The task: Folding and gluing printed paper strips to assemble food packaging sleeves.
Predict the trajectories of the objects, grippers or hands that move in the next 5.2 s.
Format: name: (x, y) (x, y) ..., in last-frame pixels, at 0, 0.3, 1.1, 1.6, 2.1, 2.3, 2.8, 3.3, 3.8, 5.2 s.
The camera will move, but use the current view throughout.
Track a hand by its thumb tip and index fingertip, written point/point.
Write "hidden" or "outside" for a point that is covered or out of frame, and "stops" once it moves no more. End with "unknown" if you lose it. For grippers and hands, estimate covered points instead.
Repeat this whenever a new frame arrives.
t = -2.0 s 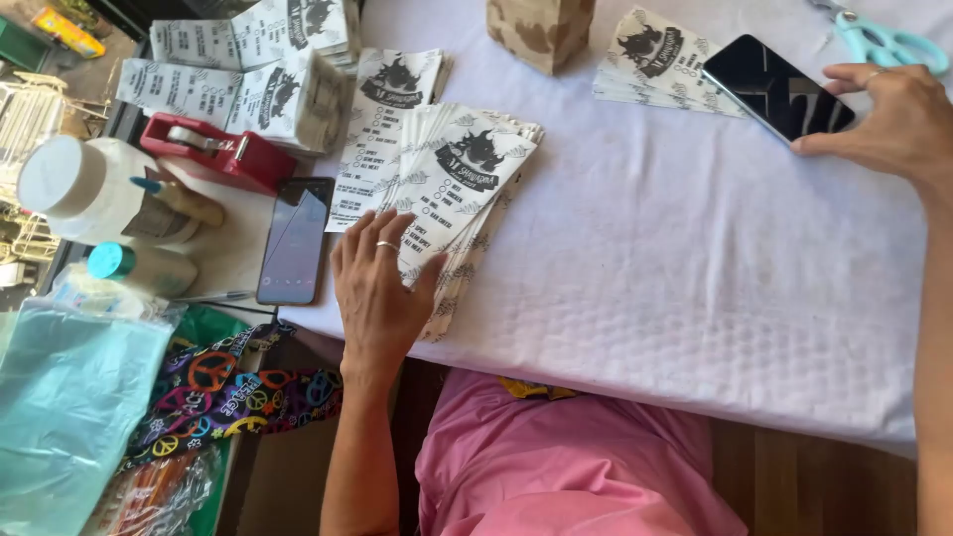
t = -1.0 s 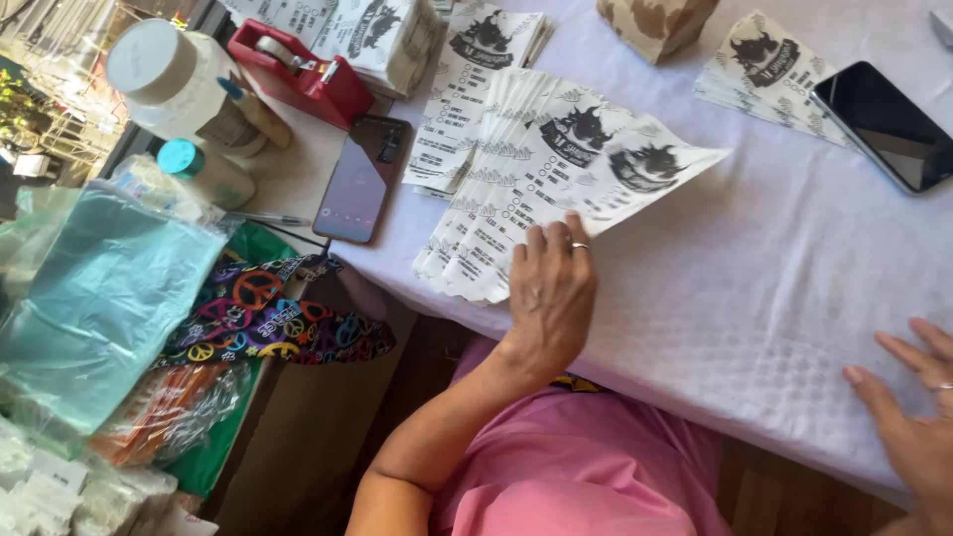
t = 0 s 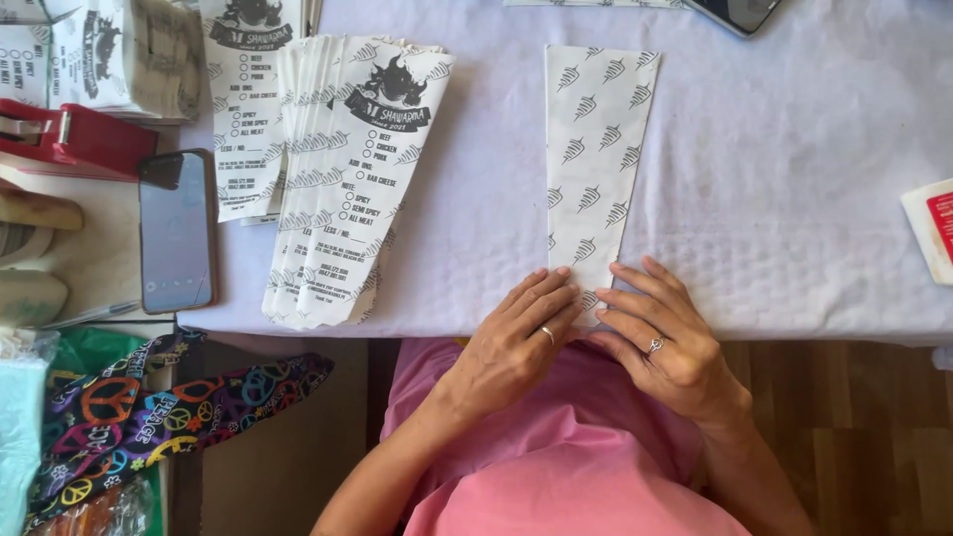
printed white paper sleeve: (596, 179) (591, 182) (586, 183) (587, 178) (669, 190) (788, 186) (834, 177) (826, 181) (826, 181) (838, 180)
printed white paper sleeve: hidden hidden hidden hidden (381, 166) (379, 174) (545, 236) (567, 197) (596, 188) (714, 183)
left hand: (577, 321)/(579, 310) (580, 325)/(578, 320) (566, 312)/(577, 307) (563, 312)/(582, 312) (443, 228)/(419, 189) (383, 232)/(375, 184) (516, 223)/(523, 190) (545, 232)/(552, 186) (577, 331)/(579, 326) (679, 314)/(703, 275)
right hand: (584, 332)/(593, 316) (595, 327)/(597, 325) (605, 310)/(595, 307) (592, 316)/(585, 309) (664, 310)/(657, 289) (761, 299)/(756, 280) (787, 287)/(774, 280) (590, 345)/(589, 325) (598, 332)/(603, 326) (796, 302)/(813, 276)

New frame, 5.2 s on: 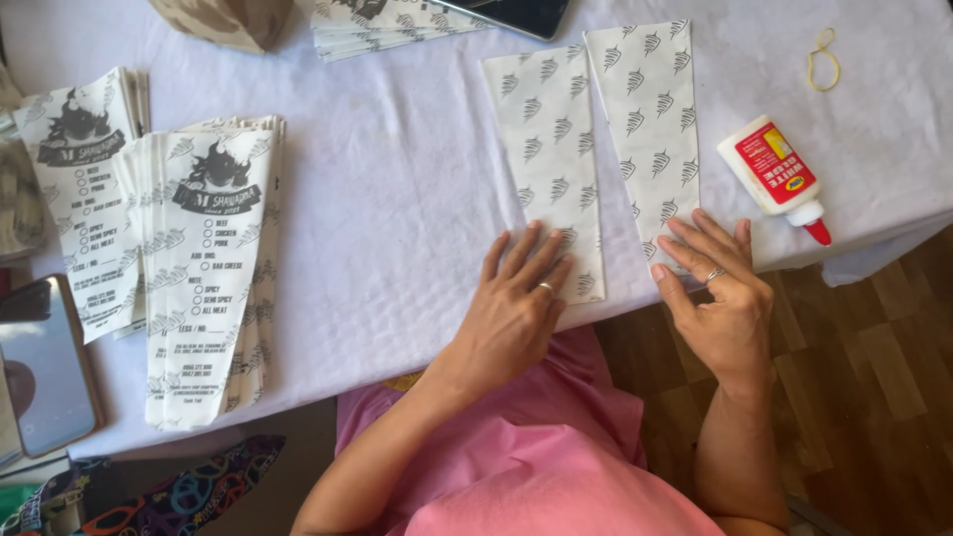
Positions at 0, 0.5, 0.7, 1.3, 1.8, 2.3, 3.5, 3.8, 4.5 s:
printed white paper sleeve: (554, 176) (599, 161) stops
printed white paper sleeve: hidden hidden hidden (203, 276) (201, 255) (357, 254) (417, 210) (422, 208) (478, 192)
left hand: (562, 302)/(571, 261) (617, 291)/(621, 250) (617, 291)/(622, 250) (392, 256)/(395, 230) (243, 306)/(232, 277) (388, 295)/(355, 234) (456, 333)/(454, 333) (459, 329)/(456, 326) (490, 321)/(502, 285)
right hand: (654, 264)/(659, 237) (671, 262)/(677, 237) (670, 262)/(677, 239) (692, 256)/(697, 240) (687, 249)/(713, 217) (541, 306)/(534, 291) (466, 330)/(478, 330) (471, 327)/(476, 327) (597, 278)/(588, 256)

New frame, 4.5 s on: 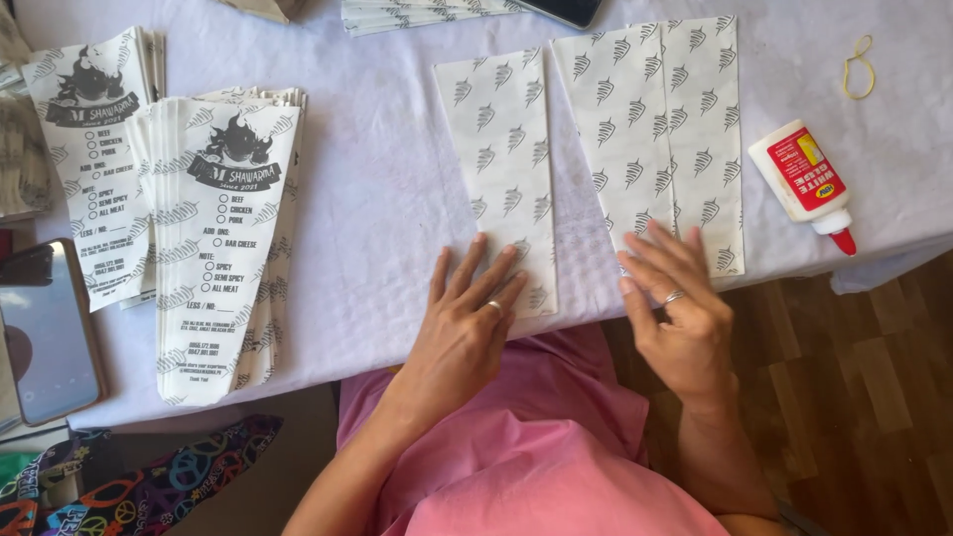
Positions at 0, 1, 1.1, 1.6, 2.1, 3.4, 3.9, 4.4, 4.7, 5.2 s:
printed white paper sleeve: (506, 182) (557, 169) stops
printed white paper sleeve: hidden (228, 236) (228, 236) (225, 232) (389, 215) (408, 203) (414, 199) (452, 189) (480, 183) (482, 184)
left hand: (509, 314)/(524, 278) (457, 266)/(469, 247) (312, 250)/(326, 229) (250, 273)/(256, 254) (386, 249)/(380, 217) (440, 333)/(441, 330) (443, 325)/(444, 316) (464, 320)/(481, 286) (508, 309)/(525, 282) (509, 313)/(526, 281)
right hand: (623, 276)/(617, 253) (658, 280)/(658, 262) (664, 277)/(665, 264) (641, 279)/(643, 264) (552, 299)/(545, 283) (461, 330)/(467, 327) (470, 323)/(472, 321) (578, 291)/(574, 266) stops

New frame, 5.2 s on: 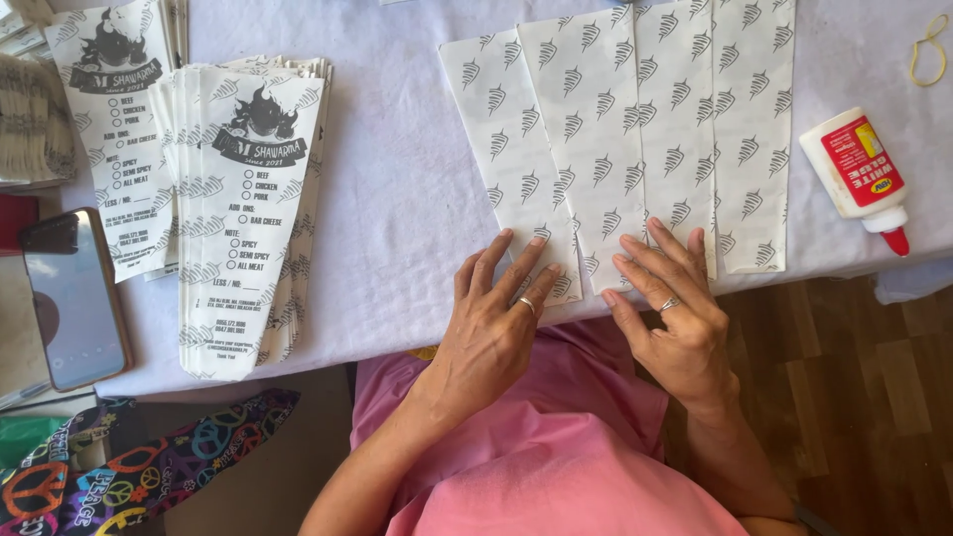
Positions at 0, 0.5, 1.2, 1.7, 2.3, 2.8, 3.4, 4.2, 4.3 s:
printed white paper sleeve: hidden (253, 221) (305, 197) (427, 205) (495, 210) (466, 177) (459, 187) (447, 186) (451, 190)
left hand: (536, 302)/(556, 271) (534, 301)/(551, 268) (306, 271)/(304, 227) (404, 243)/(393, 178) (483, 218)/(464, 155) (462, 225)/(421, 173) (480, 329)/(477, 322) (442, 311)/(464, 310) (363, 291)/(365, 282)
right hand: (605, 290)/(614, 258) (621, 279)/(627, 253) (540, 313)/(530, 282) (542, 311)/(532, 281) (539, 313)/(534, 277) (541, 311)/(533, 276) (492, 330)/(496, 321) (493, 318)/(497, 314) (498, 313)/(498, 317)

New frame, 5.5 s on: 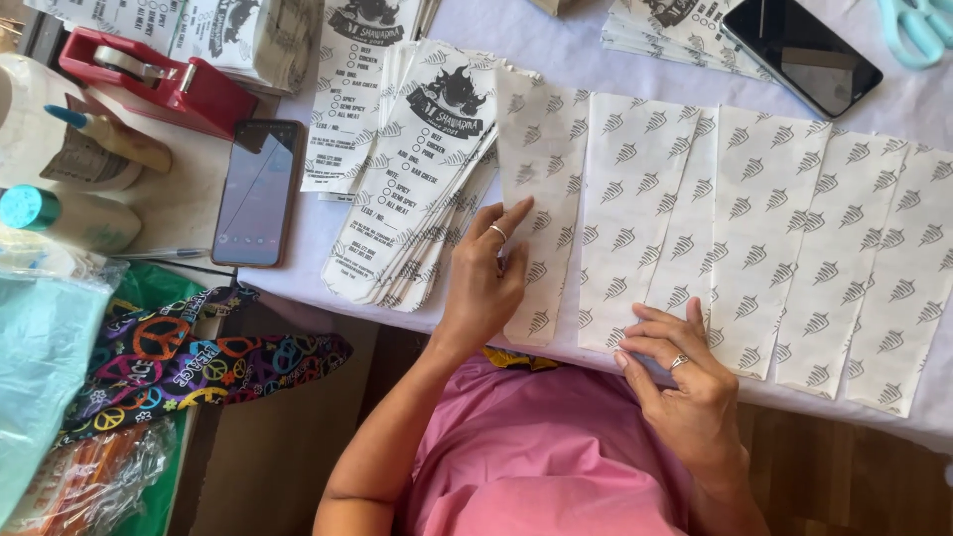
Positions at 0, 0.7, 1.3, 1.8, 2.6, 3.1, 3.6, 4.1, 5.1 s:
large fanned stack of printed sleeves: (421, 176) (421, 176) (421, 176) (421, 176) (421, 176) (421, 176) (421, 176) (423, 157) (438, 139)
printed white paper sleeve: (536, 205) (566, 222) (578, 207) (572, 198) (565, 204) (566, 202) (565, 205) stops
left hand: (517, 245)/(527, 199) (563, 267)/(590, 221) (554, 251)/(551, 204) (576, 278)/(584, 244) (533, 341)/(533, 330) (535, 330)/(535, 328) (510, 307)/(530, 315) (457, 251)/(391, 178) (437, 227)/(391, 171)
right hand: (621, 349)/(620, 348) (624, 350)/(618, 336) (623, 348)/(618, 334) (627, 348)/(612, 332) (547, 344)/(554, 335) (548, 331)/(557, 332) (551, 331)/(558, 329) (554, 335)/(554, 335) (558, 334)/(561, 333)

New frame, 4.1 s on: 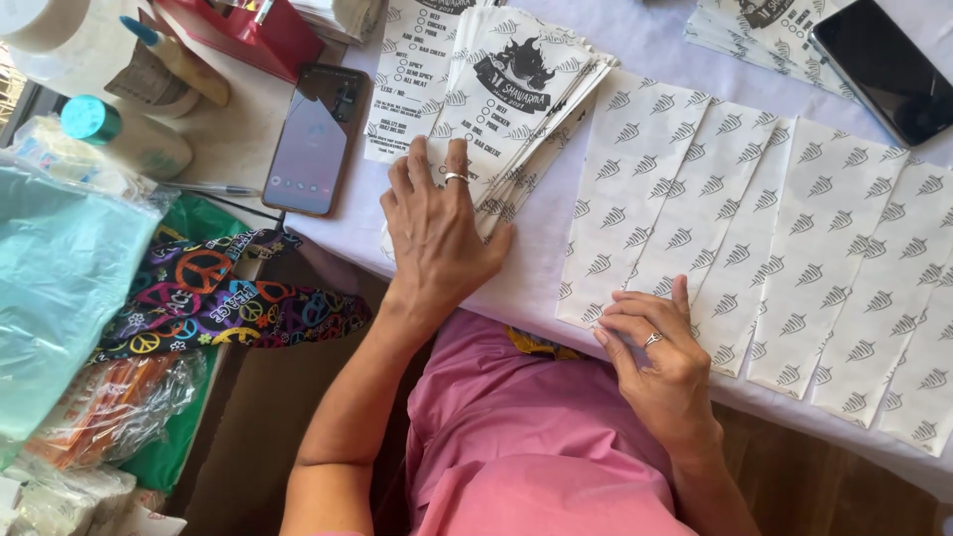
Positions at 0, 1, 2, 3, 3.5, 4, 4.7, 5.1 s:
large fanned stack of printed sleeves: (488, 127) (507, 109) (512, 119) (512, 119) (512, 119) (512, 119) (514, 116) (476, 108)
smaller stack of printed sleeves: (411, 71) (411, 71) (428, 29) (443, 2) (679, 55) outside (901, 270) (871, 263)
left hand: (508, 227)/(457, 142) (492, 200)/(455, 135) (438, 112)/(394, 77) (419, 96)/outside (571, 174)/(635, 93) (559, 178)/(498, 36) (530, 173)/(455, 62) (479, 160)/(428, 56)
right hand: (600, 324)/(601, 324) (604, 324)/(609, 322) (599, 328)/(600, 321) (603, 327)/(604, 320) (654, 332)/(651, 244) (844, 326)/outside (819, 333)/(948, 285) (789, 325)/(876, 275)

